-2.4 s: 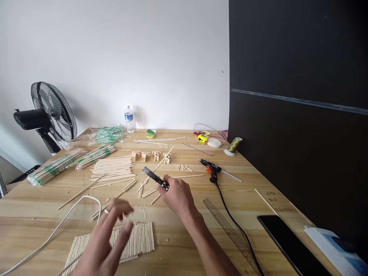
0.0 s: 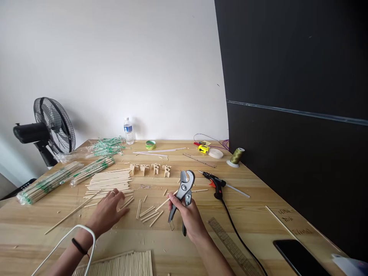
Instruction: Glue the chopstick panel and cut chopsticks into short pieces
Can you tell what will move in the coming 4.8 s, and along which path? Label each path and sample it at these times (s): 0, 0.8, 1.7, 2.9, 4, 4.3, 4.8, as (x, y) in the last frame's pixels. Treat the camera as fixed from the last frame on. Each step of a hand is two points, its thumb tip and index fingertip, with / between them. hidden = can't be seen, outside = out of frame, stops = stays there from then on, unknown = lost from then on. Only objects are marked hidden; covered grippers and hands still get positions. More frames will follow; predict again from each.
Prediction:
gray and black cutter: (183, 192) (179, 200) (179, 208) (180, 206) (159, 226) (159, 219) (161, 205)
chopstick measuring guide with glued short pieces: (124, 205) (136, 222) (142, 225) (133, 220) (132, 227) (131, 224) (129, 216)
wooden chopstick: (164, 203) (161, 208) (162, 211) (155, 209) (162, 219) (159, 212) (158, 199)
left hand: (128, 204)/(126, 201) (137, 222)/(139, 225) (144, 228)/(144, 233) (136, 221)/(131, 233) (135, 231)/(140, 236) (136, 227)/(137, 235) (138, 215)/(133, 225)
right hand: (169, 193)/(168, 199) (162, 205)/(162, 207) (158, 216)/(163, 207) (169, 204)/(167, 200) (161, 214)/(153, 205) (163, 218)/(156, 215) (166, 212)/(166, 213)

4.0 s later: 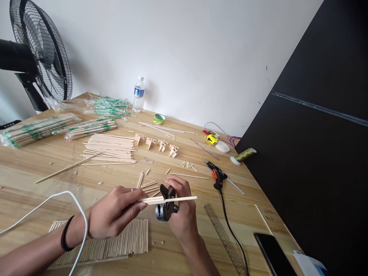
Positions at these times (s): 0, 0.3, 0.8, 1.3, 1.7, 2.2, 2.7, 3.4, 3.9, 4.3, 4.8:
gray and black cutter: (167, 204) (163, 195) (164, 181) (155, 177) (161, 187) (169, 190) (166, 190) (169, 177) (174, 168) (177, 163) (184, 173)
chopstick measuring guide with glued short pieces: (141, 202) (140, 198) (137, 190) (109, 192) (91, 194) stops
wooden chopstick: (173, 199) (169, 191) (164, 175) (155, 171) (158, 169) (162, 166) (166, 163) hidden hidden hidden hidden
left hand: (142, 204)/(146, 210) (142, 200)/(141, 207) (144, 189)/(136, 195) (127, 177)/(129, 165) (164, 201)/(168, 184) (173, 202)/(169, 191) (167, 200)/(168, 190) (139, 185)/(149, 189) (109, 164)/(109, 162) (119, 169)/(118, 167) (114, 158)/(115, 162)
right hand: (168, 192)/(164, 183) (166, 195)/(162, 191) (167, 189)/(167, 189) (161, 188)/(162, 188) (158, 192)/(160, 192) (166, 195)/(169, 197) (168, 193)/(173, 186) (173, 190)/(176, 192) (175, 179)/(174, 182) (174, 171)/(171, 177) (176, 172)/(177, 185)

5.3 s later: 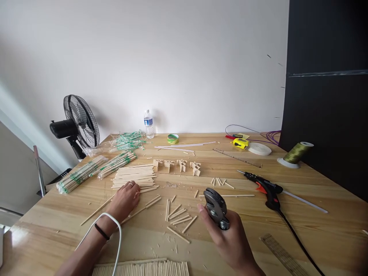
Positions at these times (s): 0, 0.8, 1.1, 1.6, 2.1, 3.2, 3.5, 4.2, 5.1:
gray and black cutter: (216, 209) (210, 212) (209, 218) (233, 198) (235, 200) (235, 203) (234, 203) (234, 202) (191, 234)
chopstick measuring guide with glued short pieces: (137, 212) (137, 212) (137, 212) (139, 207) (148, 213) (148, 215) (147, 215) (138, 209) (146, 225)
wooden chopstick: (142, 191) (162, 211) (169, 225) (188, 206) (192, 203) (191, 205) (189, 205) (186, 199) (213, 235)
left hand: (136, 193)/(139, 194) (154, 213)/(159, 215) (161, 224)/(166, 225) (144, 211)/(148, 208) (155, 214)/(158, 213) (152, 216)/(158, 214) (154, 217)/(158, 213) (149, 204)/(150, 209) (157, 225)/(160, 230)
right hand: (198, 207)/(215, 229) (187, 212)/(183, 207) (182, 219)/(179, 223) (206, 199)/(208, 198) (207, 198)/(213, 197) (206, 199)/(211, 198) (205, 200)/(209, 199) (210, 199)/(208, 198) (189, 219)/(181, 205)

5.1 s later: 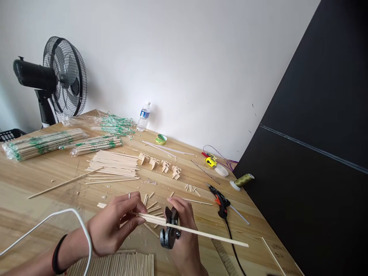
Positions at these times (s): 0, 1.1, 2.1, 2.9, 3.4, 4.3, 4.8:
gray and black cutter: (170, 228) (170, 195) (165, 208) (164, 197) (176, 197) (199, 204) (195, 212)
chopstick measuring guide with glued short pieces: (137, 215) (136, 211) (98, 207) (98, 207) (98, 207) (122, 196) (149, 222)
wooden chopstick: (194, 232) (173, 187) (166, 176) (163, 167) (163, 180) (175, 208) (172, 214)
left hand: (142, 216)/(144, 221) (145, 204)/(138, 210) (166, 217)/(167, 207) (164, 202)/(165, 197) (147, 199)/(157, 204) (129, 192)/(125, 194) (151, 227)/(153, 222)
right hand: (169, 214)/(167, 201) (172, 200)/(171, 203) (165, 210)/(163, 208) (166, 201)/(166, 202) (171, 201)/(169, 205) (186, 202)/(181, 204) (178, 209)/(175, 211)

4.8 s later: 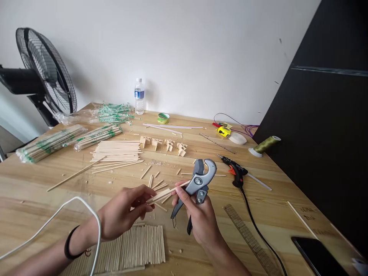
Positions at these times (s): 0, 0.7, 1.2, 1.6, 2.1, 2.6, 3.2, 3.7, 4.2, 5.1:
gray and black cutter: (197, 186) (199, 190) (209, 183) (178, 204) (175, 199) (170, 181) (155, 180) (170, 182) (171, 184) (177, 176)
chopstick measuring guide with glued short pieces: (147, 202) (144, 206) (140, 194) (142, 203) (142, 205) (135, 197) (120, 197) (111, 196) stops
wooden chopstick: (173, 191) (172, 195) (169, 185) (181, 198) (177, 194) (165, 175) hidden hidden (174, 180) hidden
left hand: (152, 205)/(155, 200) (155, 210)/(159, 210) (146, 194)/(147, 201) (148, 205)/(151, 207) (148, 205)/(151, 207) (146, 192)/(142, 199) (148, 187)/(152, 169) (172, 189)/(171, 176) (173, 190)/(174, 176) (143, 173)/(149, 166)
right hand: (178, 186)/(176, 188) (175, 193)/(176, 191) (192, 182)/(188, 179) (176, 195)/(170, 185) (177, 194)/(170, 188) (171, 185)/(175, 189) (159, 185)/(167, 184) (172, 186)/(175, 184) (173, 189)/(179, 185) (183, 184)/(188, 179)

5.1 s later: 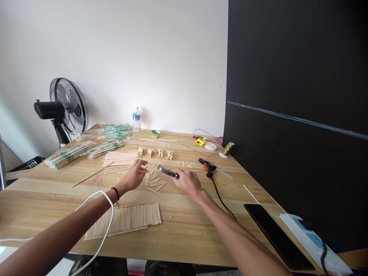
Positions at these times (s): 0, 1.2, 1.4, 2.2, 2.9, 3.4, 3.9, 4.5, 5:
gray and black cutter: (168, 172) (186, 166) (181, 171) (183, 165) (175, 161) (178, 163) (176, 164) (185, 161) (157, 180)
chopstick measuring guide with glued short pieces: (123, 186) (123, 186) (123, 185) (123, 183) (134, 176) (135, 178) (136, 177) (133, 173) (133, 176)
wooden chopstick: hidden (141, 162) (156, 168) (162, 168) (157, 167) (159, 168) (158, 168) (158, 166) (166, 173)
left hand: (145, 169)/(149, 165) (130, 167)/(132, 170) (145, 172)/(143, 176) (134, 179)/(130, 176) (140, 179)/(140, 179) (138, 182)/(142, 181) (141, 178)/(140, 181) (135, 174)/(135, 176) (137, 179)/(140, 179)
right hand: (173, 177)/(177, 174) (181, 167)/(178, 173) (170, 170)/(167, 176) (171, 162)/(171, 166) (163, 161)/(165, 165) (165, 163)/(165, 166) (163, 163)/(165, 166) (175, 161)/(174, 163) (157, 174)/(152, 166)

